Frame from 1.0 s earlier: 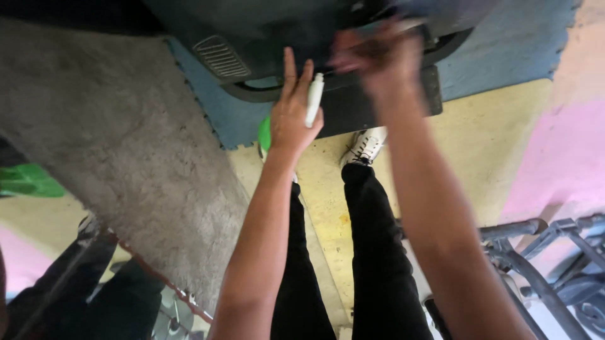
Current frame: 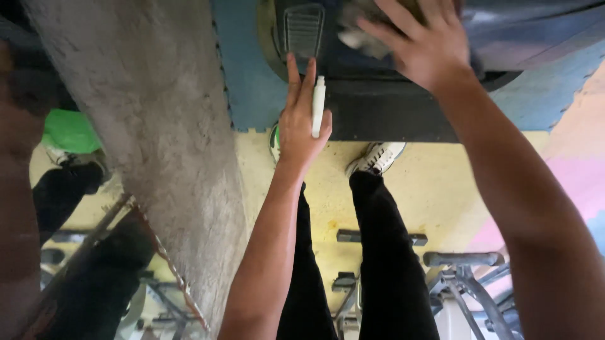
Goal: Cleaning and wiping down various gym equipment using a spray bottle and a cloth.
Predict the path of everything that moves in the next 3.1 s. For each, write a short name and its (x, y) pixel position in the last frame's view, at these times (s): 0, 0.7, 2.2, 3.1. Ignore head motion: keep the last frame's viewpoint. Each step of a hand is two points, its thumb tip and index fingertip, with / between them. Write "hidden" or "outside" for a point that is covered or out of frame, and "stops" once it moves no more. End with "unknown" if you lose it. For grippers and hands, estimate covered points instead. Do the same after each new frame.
green spray bottle with white nozzle: (313, 115) (296, 115) (300, 127) (395, 173)
grayish cleaning cloth: (364, 28) hidden (308, 20) (493, 54)
left hand: (323, 109)/(312, 61) (308, 111)/(287, 62) (312, 117)/(283, 68) (396, 167)/(402, 115)

